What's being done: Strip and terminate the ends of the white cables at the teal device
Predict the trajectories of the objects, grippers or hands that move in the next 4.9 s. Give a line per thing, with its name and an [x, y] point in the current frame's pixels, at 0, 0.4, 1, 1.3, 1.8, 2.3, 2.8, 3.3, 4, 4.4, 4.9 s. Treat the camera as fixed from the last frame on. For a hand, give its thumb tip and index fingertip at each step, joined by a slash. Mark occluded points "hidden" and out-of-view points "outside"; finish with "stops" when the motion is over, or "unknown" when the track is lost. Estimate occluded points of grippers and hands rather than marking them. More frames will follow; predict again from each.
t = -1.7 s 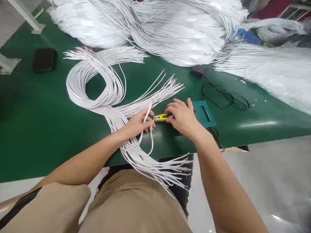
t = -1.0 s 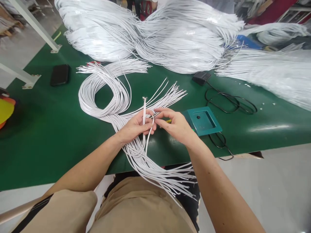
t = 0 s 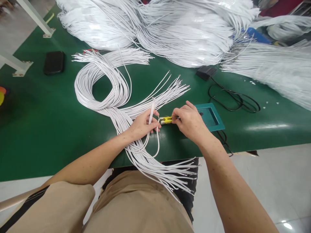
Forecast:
left hand: [160, 124]/[158, 116] [161, 127]/[160, 119] [159, 123]/[159, 115] [159, 121]/[159, 121] [162, 128]/[165, 121] [160, 124]/[154, 121] [160, 125]/[153, 122] [159, 124]/[150, 121] [160, 125]/[150, 122] [160, 125]/[150, 121] [160, 126]/[162, 116]
right hand: [178, 118]/[174, 121] [175, 117]/[173, 118] [162, 130]/[159, 126] [155, 162]/[151, 164] [161, 113]/[165, 117] [175, 106]/[170, 112] [166, 108]/[165, 113] [161, 117]/[165, 124] [164, 118]/[162, 118] [167, 113]/[163, 116] [167, 121]/[164, 119]

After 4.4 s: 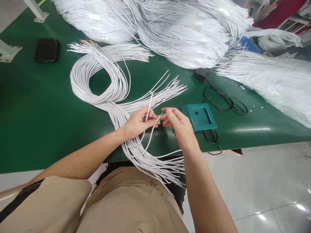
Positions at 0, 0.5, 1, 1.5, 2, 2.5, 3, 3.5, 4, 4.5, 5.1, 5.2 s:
left hand: [159, 121]/[149, 117] [159, 122]/[160, 113] [159, 121]/[159, 114] [158, 122]/[158, 113] [157, 121]/[159, 113] [159, 123]/[158, 114] [157, 123]/[157, 116] [157, 123]/[157, 116] [160, 122]/[159, 116] [161, 125]/[161, 129] [160, 122]/[159, 113] [160, 123]/[159, 114]
right hand: [167, 110]/[163, 112] [165, 117]/[162, 116] [171, 117]/[166, 116] [164, 116]/[161, 120] [165, 117]/[162, 118] [171, 118]/[168, 117] [174, 115]/[170, 117] [182, 110]/[185, 99] [148, 141]/[147, 145] [163, 113]/[163, 116] [161, 110]/[163, 116] [162, 109]/[163, 118]

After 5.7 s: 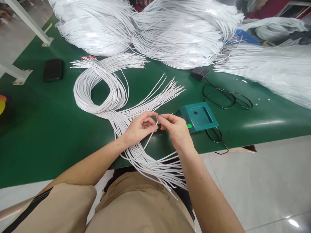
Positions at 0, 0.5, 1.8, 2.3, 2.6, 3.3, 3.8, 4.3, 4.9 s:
left hand: [158, 127]/[158, 116] [159, 127]/[159, 114] [157, 128]/[162, 113] [156, 128]/[164, 118] [157, 128]/[162, 117] [158, 125]/[160, 116] [158, 126]/[159, 117] [158, 126]/[158, 118] [158, 127]/[158, 120]
right hand: [157, 117]/[158, 119] [161, 120]/[157, 116] [159, 119]/[160, 122] [163, 121]/[162, 122] [161, 122]/[159, 125] [171, 119]/[167, 119] [168, 122]/[165, 111] [170, 118]/[167, 119] [172, 115]/[170, 107]

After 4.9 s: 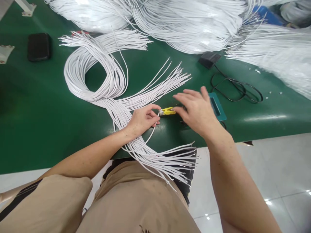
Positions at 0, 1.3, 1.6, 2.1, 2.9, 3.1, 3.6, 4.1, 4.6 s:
looped bundle of white cables: [112, 106] [102, 128] [99, 137] [95, 143] [113, 105] [114, 104] [115, 105] [113, 108] [109, 122]
left hand: [160, 119]/[161, 111] [173, 149]/[176, 120] [169, 158]/[176, 131] [165, 167]/[175, 146] [159, 116]/[158, 106] [162, 115]/[161, 106] [163, 117]/[161, 108] [158, 119]/[160, 107] [161, 144]/[168, 123]
right hand: [178, 105]/[175, 97] [192, 141]/[178, 139] [180, 164]/[175, 156] [190, 173]/[178, 160] [173, 105]/[172, 109] [176, 109]/[173, 112] [177, 109]/[173, 111] [185, 102]/[179, 100] [161, 139]/[162, 141]

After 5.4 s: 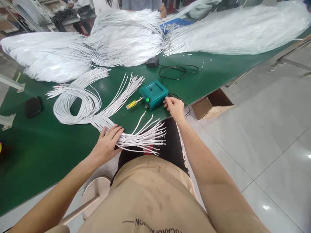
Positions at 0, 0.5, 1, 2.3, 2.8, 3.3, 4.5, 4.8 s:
looped bundle of white cables: [95, 120] [94, 121] [93, 121] [84, 102] [88, 104] [87, 106] [50, 110] [75, 112]
left hand: [121, 144]/[125, 130] [121, 144]/[125, 130] [122, 143]/[122, 136] [82, 78]/[69, 69] [124, 103]/[116, 92] [126, 103]/[124, 99] [121, 100]/[128, 99] [125, 98]/[127, 98]
right hand: [166, 97]/[164, 104] [166, 97]/[164, 104] [167, 98]/[164, 104] [167, 96]/[167, 103] [167, 96]/[167, 103] [167, 96]/[166, 103] [165, 96]/[167, 102] [153, 87]/[155, 83]

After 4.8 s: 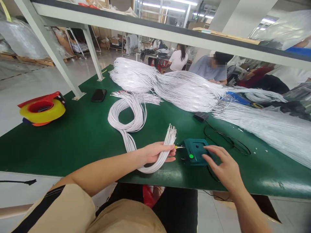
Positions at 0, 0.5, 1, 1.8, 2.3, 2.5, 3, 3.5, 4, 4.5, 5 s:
looped bundle of white cables: [126, 129] [130, 130] [134, 129] [133, 128] [132, 128] [131, 128] [131, 130] stops
teal box device: [196, 151] [193, 151] [196, 144] stops
left hand: [173, 147]/[173, 147] [171, 141]/[170, 140] [170, 140]/[167, 139] [169, 143]/[165, 143] [168, 143]/[163, 141] [168, 143]/[165, 141] [168, 142]/[163, 141] [166, 144]/[170, 137] [166, 141]/[167, 134] stops
right hand: [203, 154]/[203, 148] [197, 163]/[188, 138] [172, 136]/[170, 133] [169, 134]/[168, 138] [171, 137]/[169, 139] [172, 134]/[167, 136] [170, 137]/[168, 137] [169, 140]/[167, 143] [170, 136]/[167, 142] [172, 134]/[170, 138] [170, 137]/[167, 138]

